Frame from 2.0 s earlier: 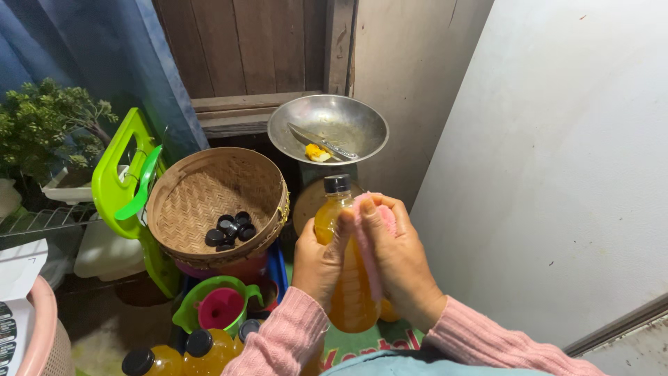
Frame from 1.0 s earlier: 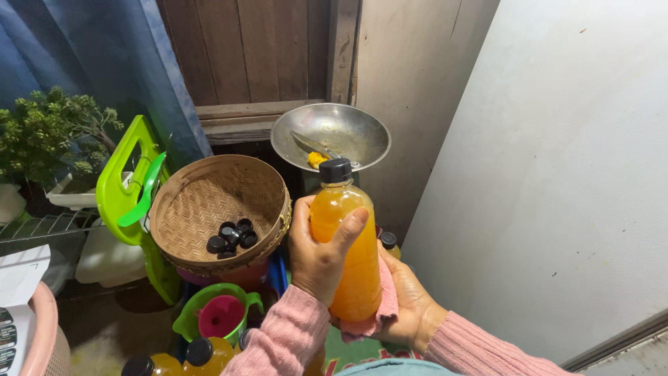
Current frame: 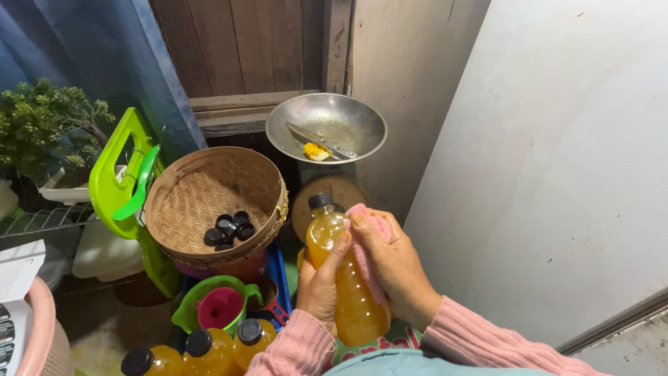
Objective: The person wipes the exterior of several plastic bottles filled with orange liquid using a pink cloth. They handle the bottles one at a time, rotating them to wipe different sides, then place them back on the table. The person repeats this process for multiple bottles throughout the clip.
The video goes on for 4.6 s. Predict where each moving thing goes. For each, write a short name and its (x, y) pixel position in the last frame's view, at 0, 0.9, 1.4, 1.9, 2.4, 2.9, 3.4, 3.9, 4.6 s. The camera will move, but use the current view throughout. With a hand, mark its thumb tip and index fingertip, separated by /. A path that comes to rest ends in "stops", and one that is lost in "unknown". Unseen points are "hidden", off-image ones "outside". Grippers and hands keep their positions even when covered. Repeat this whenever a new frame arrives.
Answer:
pink cloth: (367, 240) (359, 241) (347, 229) (368, 232) (377, 247) (348, 226) (346, 236) (372, 277) (356, 255)
black-capped bottle of orange liquid: (345, 276) (343, 277) (346, 276) (349, 276) (352, 278) (333, 262) (326, 261) (329, 260) (322, 252)
left hand: (343, 237)/(343, 227) (312, 231)/(347, 236) (327, 235)/(345, 227) (324, 229)/(353, 233) (328, 232)/(353, 232) (307, 217)/(338, 223) (301, 219)/(335, 225) (300, 221)/(331, 223) (311, 218)/(316, 225)
right hand: (362, 219)/(353, 218) (359, 221)/(352, 217) (329, 247)/(344, 216) (358, 217)/(352, 208) (376, 216)/(351, 224) (338, 241)/(344, 215) (335, 255)/(344, 223) (359, 235)/(330, 251) (341, 251)/(341, 229)

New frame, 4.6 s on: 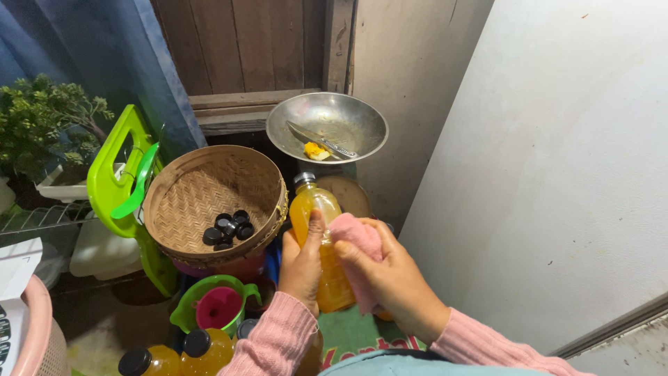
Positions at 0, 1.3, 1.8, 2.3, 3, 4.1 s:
pink cloth: (358, 251) (371, 221) (382, 237) (368, 230) (345, 220) (359, 241)
black-capped bottle of orange liquid: (324, 249) (344, 257) (350, 261) (345, 262) (330, 255) (321, 240)
left hand: (313, 214)/(317, 221) (331, 224)/(340, 219) (336, 227)/(348, 226) (316, 221)/(338, 221) (315, 214)/(338, 206) (310, 200)/(312, 191)
right hand: (343, 246)/(343, 225) (363, 207)/(355, 199) (378, 205)/(347, 218) (360, 214)/(353, 211) (333, 244)/(342, 208) (358, 223)/(338, 220)

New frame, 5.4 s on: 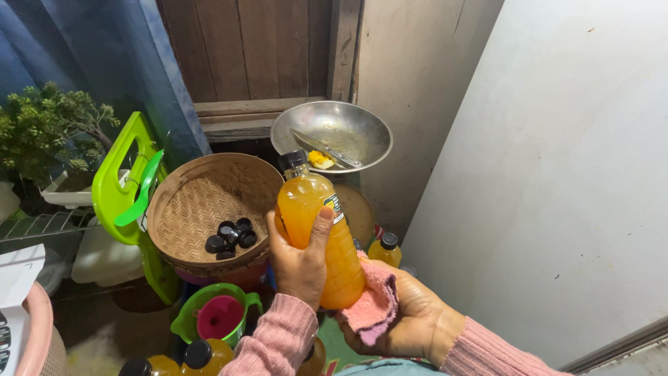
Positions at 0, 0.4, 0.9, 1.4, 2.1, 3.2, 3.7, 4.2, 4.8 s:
pink cloth: (372, 300) (365, 304) (357, 265) (377, 224) (377, 223) (386, 221) (367, 224) (382, 233) (373, 214)
black-capped bottle of orange liquid: (322, 237) (319, 236) (322, 247) (351, 269) (354, 270) (358, 269) (351, 264) (353, 267) (359, 272)
left hand: (328, 211)/(304, 204) (323, 209)/(301, 201) (318, 213)/(308, 207) (343, 231)/(347, 227) (345, 230)/(348, 226) (352, 231)/(352, 226) (341, 228)/(340, 219) (348, 232)/(343, 222) (351, 238)/(350, 230)
right hand: (357, 253)/(334, 264) (360, 253)/(326, 273) (351, 260)/(347, 239) (374, 200)/(351, 210) (370, 208)/(360, 205) (385, 203)/(356, 214) (354, 231)/(367, 203) (379, 210)/(348, 222) (366, 197)/(352, 199)

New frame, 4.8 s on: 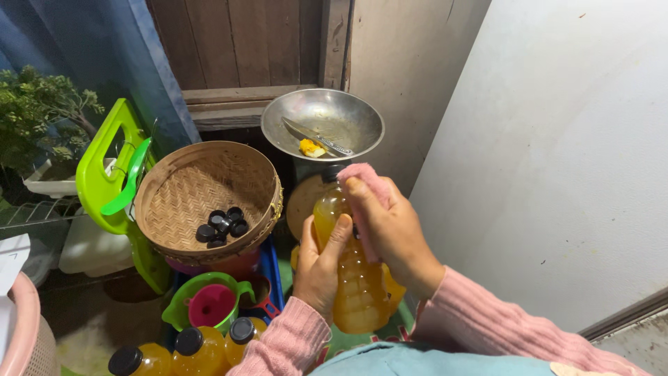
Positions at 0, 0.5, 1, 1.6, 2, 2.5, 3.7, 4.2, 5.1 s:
pink cloth: (364, 198) (380, 225) (365, 200) (373, 218) (370, 244) (368, 290) (383, 183) (389, 249) (388, 190)
black-capped bottle of orange liquid: (350, 256) (350, 256) (350, 254) (342, 244) (324, 210) (336, 201) (362, 254) (353, 247) (367, 268)
left hand: (342, 222)/(342, 215) (344, 222)/(342, 214) (341, 221)/(343, 212) (344, 211)/(331, 198) (333, 180)/(306, 166) (356, 185)/(312, 152) (383, 241)/(353, 207) (376, 234)/(343, 199) (398, 276)/(360, 222)
right hand: (357, 181)/(343, 183) (379, 197)/(346, 207) (357, 191)/(361, 175) (370, 197)/(350, 195) (365, 211)/(336, 226) (363, 224)/(331, 235) (384, 160)/(363, 168) (389, 202)/(360, 204) (359, 197)/(360, 195)

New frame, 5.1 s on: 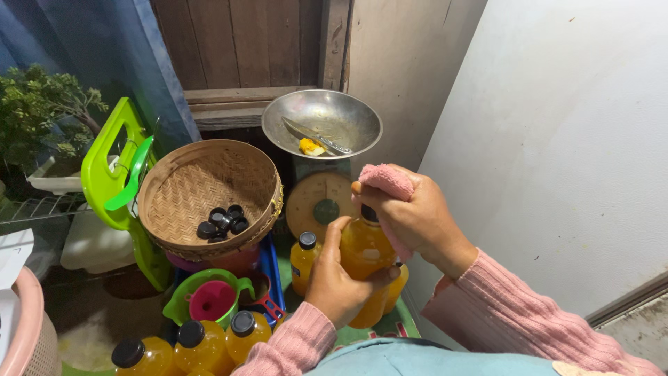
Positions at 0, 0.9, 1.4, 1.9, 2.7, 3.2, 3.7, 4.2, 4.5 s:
pink cloth: (387, 188) (381, 194) (372, 222) (360, 257) (317, 353) outside (317, 330) (373, 232) (382, 229)
black-capped bottle of orange liquid: (366, 263) (367, 271) (359, 278) (350, 312) (308, 375) (300, 374) (291, 372) hidden hidden
black-capped bottle of orange liquid: (296, 334) (296, 334) (296, 334) (280, 345) (281, 346) (284, 326) (276, 329) (297, 318) (297, 318)
black-capped bottle of orange liquid: (396, 284) (396, 284) (396, 284) (396, 284) (396, 284) (396, 284) (396, 284) (396, 284) (359, 275)
left hand: (396, 273)/(359, 220) (396, 277)/(364, 232) (385, 304)/(354, 243) (302, 327)/(303, 290) (304, 319)/(302, 299) (293, 325)/(302, 300) (303, 289)/(302, 272) (358, 263)/(350, 236) (337, 264)/(341, 255)
right hand: (359, 195)/(360, 193) (348, 208)/(359, 196) (352, 246)/(357, 223) (345, 282)/(352, 256) (318, 375)/(302, 332) outside/(289, 358) (315, 354)/(304, 310) (359, 245)/(372, 222) (362, 234)/(363, 232)

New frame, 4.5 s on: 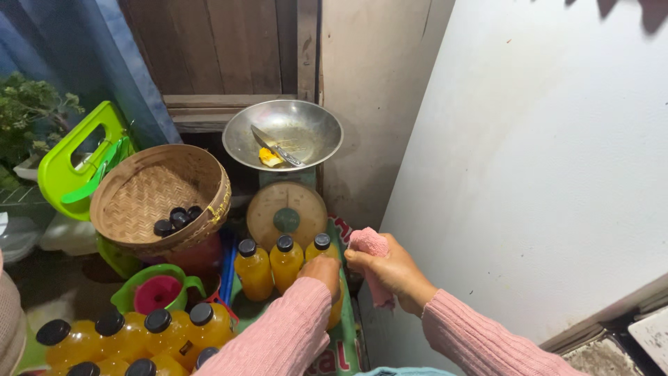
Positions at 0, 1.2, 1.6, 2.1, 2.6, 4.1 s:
pink cloth: (369, 251) (430, 288) (414, 219) (413, 223) (380, 226) (351, 250)
black-capped bottle of orange liquid: (333, 303) (416, 269) (393, 246) (359, 265) (349, 276) (342, 281)
left hand: (332, 280)/(337, 271) (390, 183)/(384, 177) (366, 215)/(367, 212) (329, 217)/(356, 220) (318, 221)/(366, 222) (323, 225)/(362, 220)
right hand: (348, 256)/(351, 253) (426, 235)/(361, 243) (404, 218)/(370, 223) (430, 201)/(396, 214) (384, 230)/(377, 200) (343, 279)/(350, 237)

